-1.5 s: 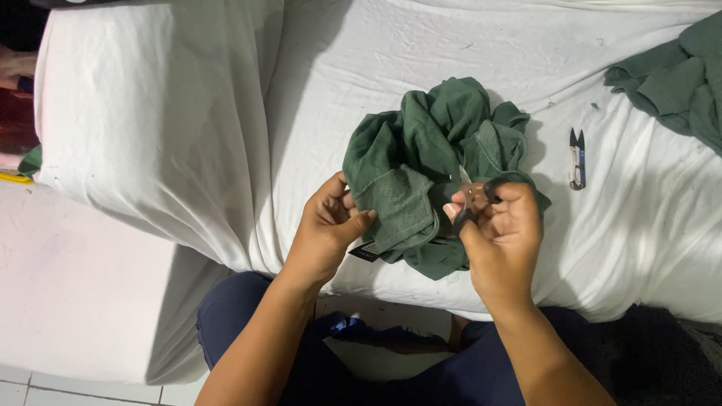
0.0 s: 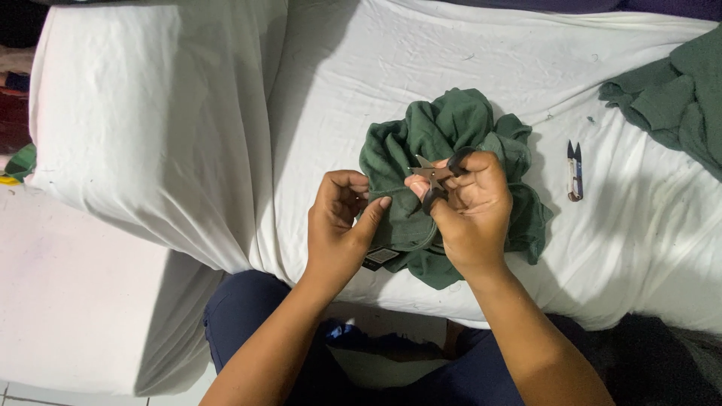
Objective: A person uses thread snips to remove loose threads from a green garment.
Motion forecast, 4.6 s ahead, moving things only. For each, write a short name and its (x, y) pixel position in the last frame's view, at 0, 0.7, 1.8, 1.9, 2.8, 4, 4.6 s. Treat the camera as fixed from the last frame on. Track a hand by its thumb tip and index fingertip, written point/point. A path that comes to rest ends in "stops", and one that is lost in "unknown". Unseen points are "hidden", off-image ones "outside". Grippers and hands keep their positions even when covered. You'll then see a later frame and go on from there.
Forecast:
black-handled scissors: (435, 175) (411, 194) (418, 209) (418, 209) (438, 201) (428, 209) (429, 211)
left hand: (385, 199)/(366, 185) (399, 204)/(394, 190) (378, 190)/(376, 181) (380, 192)/(377, 181) (378, 190)/(375, 184) (374, 189)/(375, 184) (375, 190)/(370, 195)
right hand: (415, 183)/(440, 168) (404, 197)/(433, 180) (421, 227)/(454, 221) (420, 228)/(455, 221) (439, 216)/(460, 214) (431, 223)/(455, 220) (432, 234)/(456, 225)

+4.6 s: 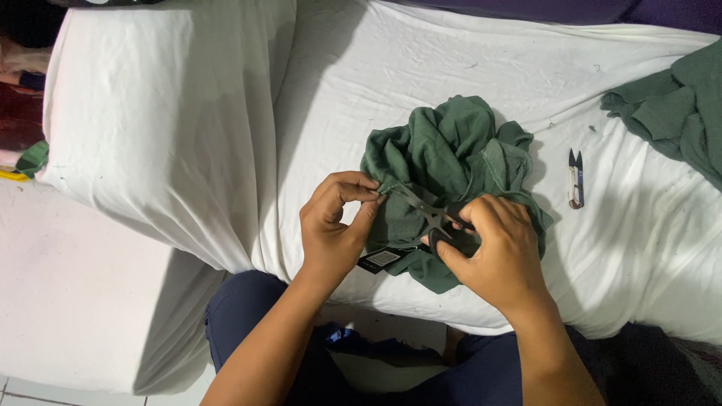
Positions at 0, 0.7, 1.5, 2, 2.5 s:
crumpled green garment with tag: (450, 186) (448, 189) (452, 209) stops
black-handled scissors: (433, 214) (462, 194) (465, 200) (449, 193) (441, 179)
left hand: (380, 193)/(375, 197) (383, 193)/(376, 168) (324, 189)/(340, 204) (394, 228)/(359, 192) (383, 243)/(359, 221)
right hand: (436, 238)/(460, 229) (445, 221)/(473, 217) (453, 221)/(476, 208) (434, 210)/(464, 188) (425, 193)/(454, 177)

